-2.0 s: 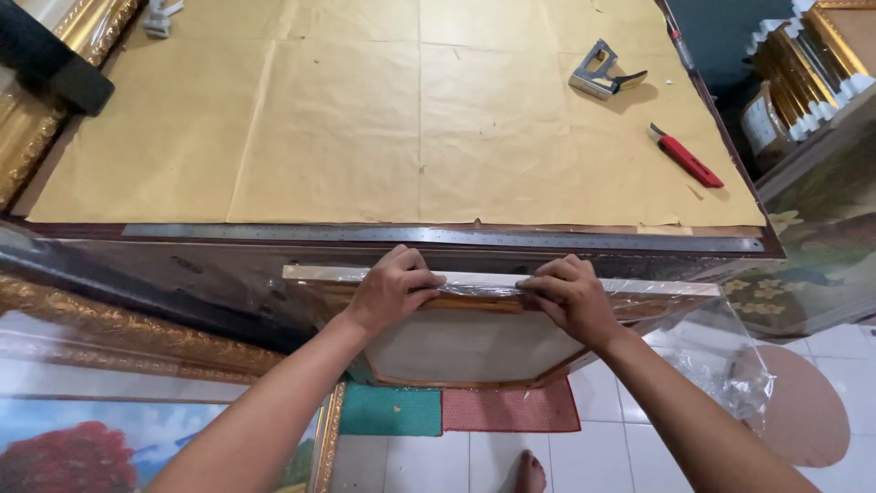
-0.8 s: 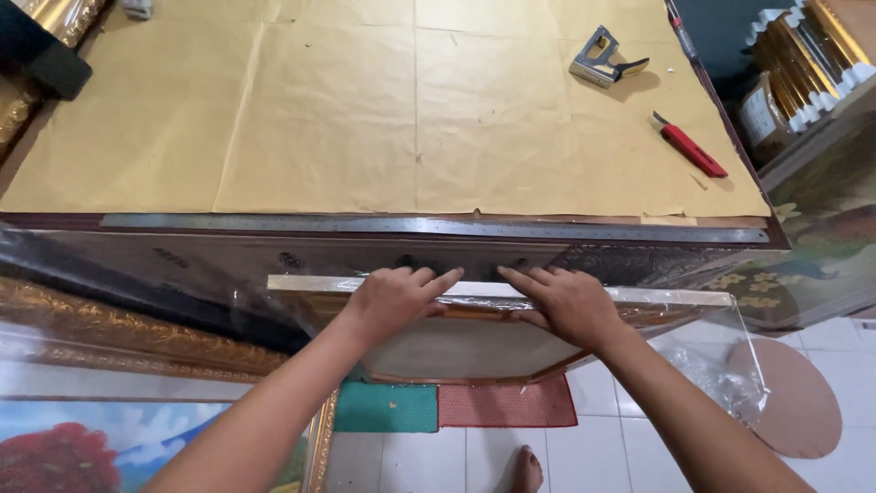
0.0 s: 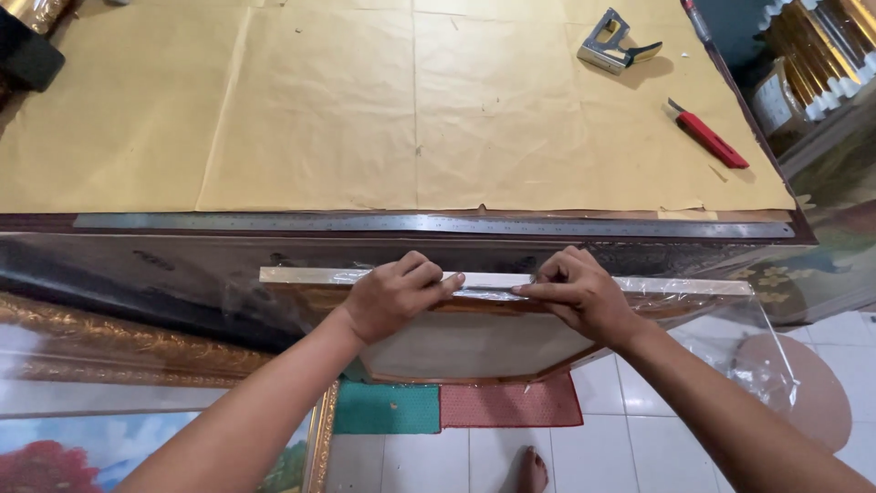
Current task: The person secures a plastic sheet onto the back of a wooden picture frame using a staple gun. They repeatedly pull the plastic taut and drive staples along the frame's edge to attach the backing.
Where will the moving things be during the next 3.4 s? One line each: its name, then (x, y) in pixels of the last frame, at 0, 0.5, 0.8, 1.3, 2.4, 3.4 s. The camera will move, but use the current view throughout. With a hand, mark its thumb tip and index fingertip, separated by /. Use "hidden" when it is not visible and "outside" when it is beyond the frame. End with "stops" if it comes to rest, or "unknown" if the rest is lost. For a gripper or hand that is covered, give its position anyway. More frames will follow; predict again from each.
wooden picture frame with canvas: (482, 329) (482, 332) (484, 339) (491, 365) outside (506, 407)
clear plastic sheet: (489, 290) (480, 300) (484, 302) (499, 337) (508, 490) (492, 399)
left hand: (450, 293)/(451, 283) (443, 309)/(428, 308) (465, 308)/(435, 309) (475, 341)/(440, 319) outside (471, 404)/(456, 383)
right hand: (532, 300)/(516, 291) (533, 309)/(515, 306) (527, 311)/(510, 307) (522, 344)/(532, 339) outside/(537, 480) (529, 408)/(523, 379)

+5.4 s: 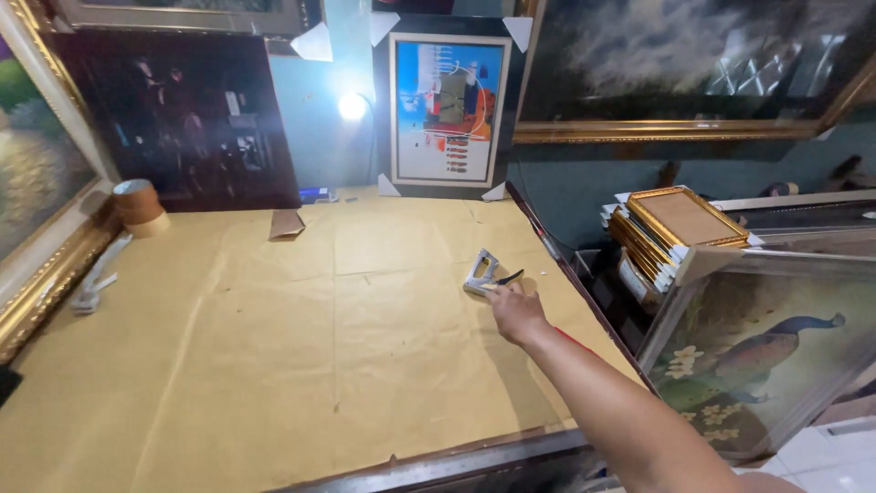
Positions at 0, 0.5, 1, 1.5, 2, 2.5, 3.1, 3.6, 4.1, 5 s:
metal staple gun: (485, 275) (484, 279) (454, 319) outside outside outside outside outside outside outside
right hand: (506, 312)/(489, 301) (494, 279)/(486, 280) (459, 343)/(467, 342) outside outside outside outside outside outside outside

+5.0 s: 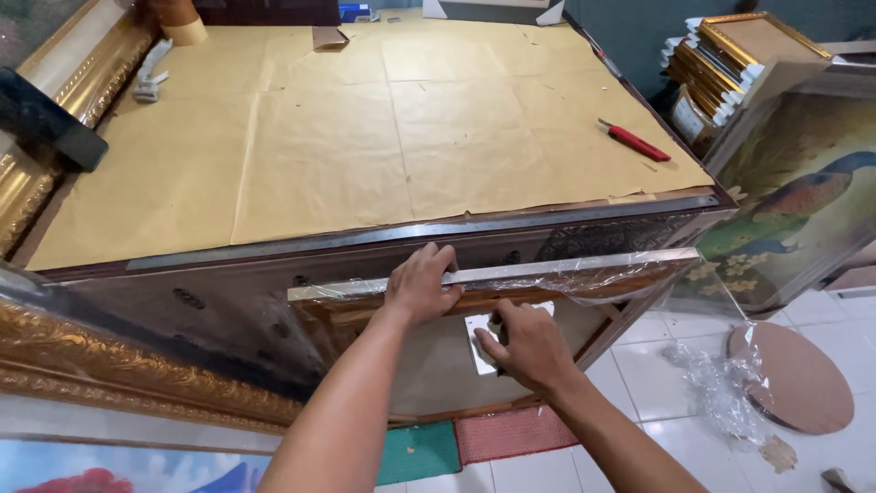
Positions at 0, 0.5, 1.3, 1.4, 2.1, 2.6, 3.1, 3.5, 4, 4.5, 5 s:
wooden picture frame with canvas: (463, 345) (460, 346) (462, 342) (463, 342) (473, 345) (476, 340) (476, 336) (490, 338) stops
clear plastic sheet: (513, 283) (506, 282) (507, 282) (508, 281) (518, 281) (520, 280) (520, 274) (505, 271) (571, 217) stops
metal staple gun: (489, 340) (482, 319) (484, 316) (492, 318) (500, 317) (521, 323) (510, 325) (531, 284) (585, 230) (550, 217) (484, 218)
left hand: (460, 291)/(450, 274) (458, 290)/(449, 273) (461, 292)/(448, 273) (459, 291)/(447, 273) (466, 294)/(448, 278) (476, 298)/(448, 274) (472, 275)/(447, 271) (477, 250)/(476, 249) (561, 279)/(549, 237) (528, 259)/(512, 234) (488, 255)/(465, 234)
right hand: (477, 330)/(497, 325) (475, 349)/(495, 312) (486, 344)/(497, 317) (496, 351)/(502, 318) (496, 341)/(515, 306) (515, 351)/(515, 336) (509, 358)/(502, 337) (526, 328)/(534, 273) (659, 153)/(650, 158) (657, 116)/(618, 166) (532, 206)/(530, 185)

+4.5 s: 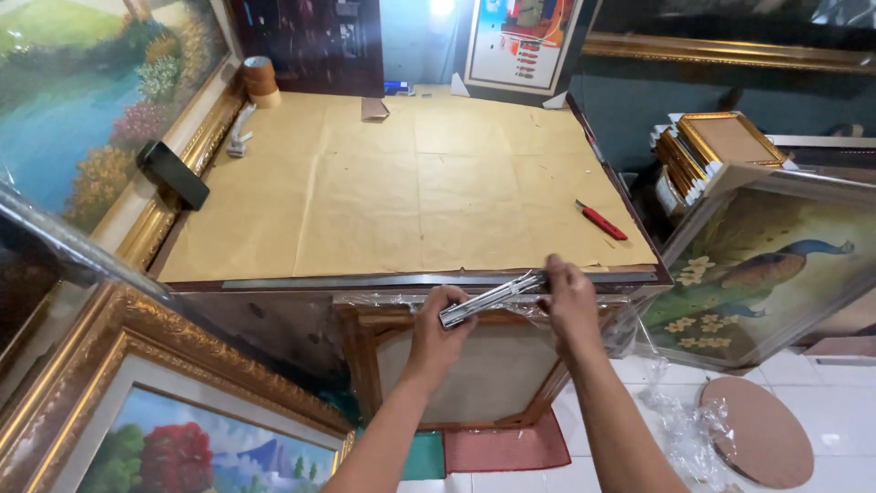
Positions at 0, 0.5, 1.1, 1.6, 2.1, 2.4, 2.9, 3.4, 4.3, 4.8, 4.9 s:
wooden picture frame with canvas: (476, 363) (476, 363) (476, 363) (476, 363) (476, 363) (476, 363) (476, 363) (471, 341) (466, 355) stops
clear plastic sheet: (506, 310) (506, 310) (506, 310) (506, 310) (506, 310) (506, 310) (506, 310) (495, 279) (464, 314) (457, 324) (457, 326)
metal staple gun: (486, 301) (450, 302) (457, 307) (478, 300) (473, 313) (470, 319) (450, 344) (509, 345) (511, 250) stops
left hand: (476, 320)/(466, 307) (454, 315)/(442, 303) (454, 323)/(445, 308) (466, 321)/(454, 305) (462, 335)/(451, 310) (455, 337)/(450, 313) (458, 316)/(446, 324) (449, 313)/(450, 285) (436, 333)/(440, 317) (427, 332)/(427, 331) (430, 333)/(425, 334)
right hand: (549, 253)/(539, 269) (473, 297)/(472, 287) (475, 313)/(474, 300) (543, 275)/(539, 268) (534, 307)/(508, 299) (521, 313)/(504, 303) (452, 368)/(456, 321) (507, 365)/(510, 361) (490, 331)/(488, 316) (495, 332)/(493, 331) (493, 335)/(495, 335)

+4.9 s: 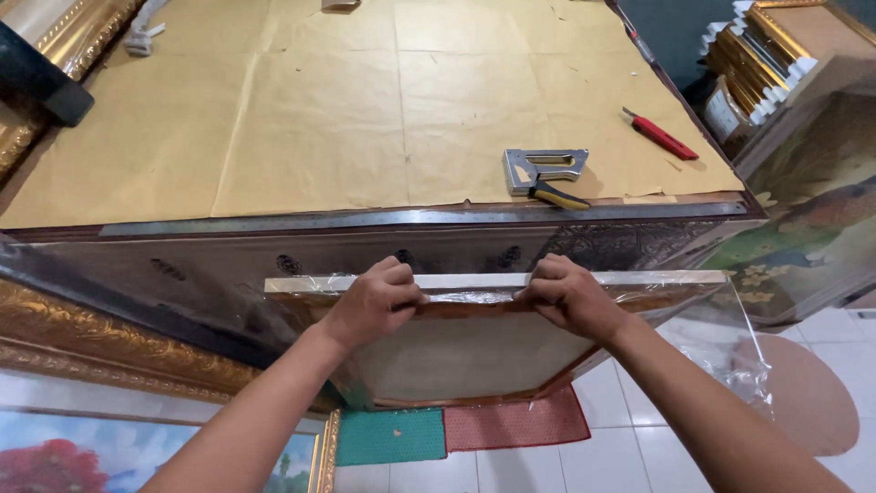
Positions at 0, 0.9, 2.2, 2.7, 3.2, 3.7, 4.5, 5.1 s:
clear plastic sheet: (474, 294) (461, 295) (474, 293) (484, 295) (488, 290) (533, 268) (508, 288) (506, 288)
metal staple gun: (543, 174) (543, 174) (543, 174) (543, 174) (543, 174) (532, 178) (504, 323) (499, 317)
left hand: (424, 304)/(416, 306) (445, 286)/(434, 285) (468, 298)/(445, 283) (477, 304)/(448, 282) (480, 299)/(450, 286) (482, 284)/(450, 271) (476, 291)/(447, 274) (471, 287)/(449, 273)
right hand: (520, 304)/(524, 303) (504, 289)/(513, 284) (499, 297)/(497, 277) (492, 295)/(498, 279) (497, 288)/(504, 275) (538, 206)/(555, 173) (479, 342)/(516, 320) (481, 338)/(514, 320)

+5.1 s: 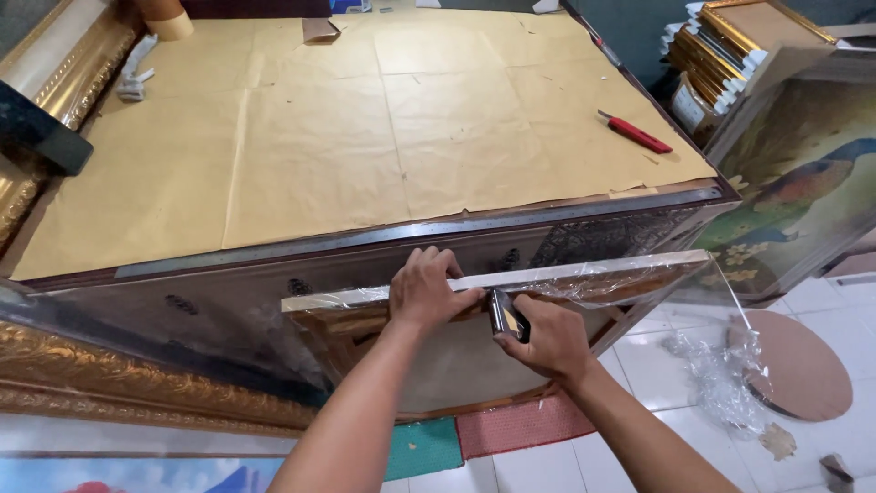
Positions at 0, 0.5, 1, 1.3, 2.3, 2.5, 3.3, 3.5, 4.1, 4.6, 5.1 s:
clear plastic sheet: (513, 288) (516, 287) (512, 289) (518, 288) (508, 268) stops
metal staple gun: (506, 316) (489, 323) (479, 324) (493, 327) (539, 148) (515, 130) (500, 115) (505, 111) (514, 83) (534, 72) (549, 67)
left hand: (479, 291)/(457, 280) (460, 298)/(455, 280) (462, 300)/(454, 281) (455, 292)/(456, 278) (531, 203)/(528, 181) (500, 188)/(498, 170) (495, 156)/(500, 137) (497, 153)/(502, 135) (500, 133)/(506, 117) (525, 124)/(527, 105) (550, 121)/(536, 111)
right hand: (493, 337)/(521, 318) (489, 349)/(495, 316) (473, 344)/(494, 318) (492, 354)/(504, 338) (589, 88)/(582, 114) (603, 56)/(589, 75) (525, 106)/(524, 94) (529, 98)/(530, 84) (527, 55)/(523, 60) (562, 18)/(556, 21) (626, 71)/(625, 76)

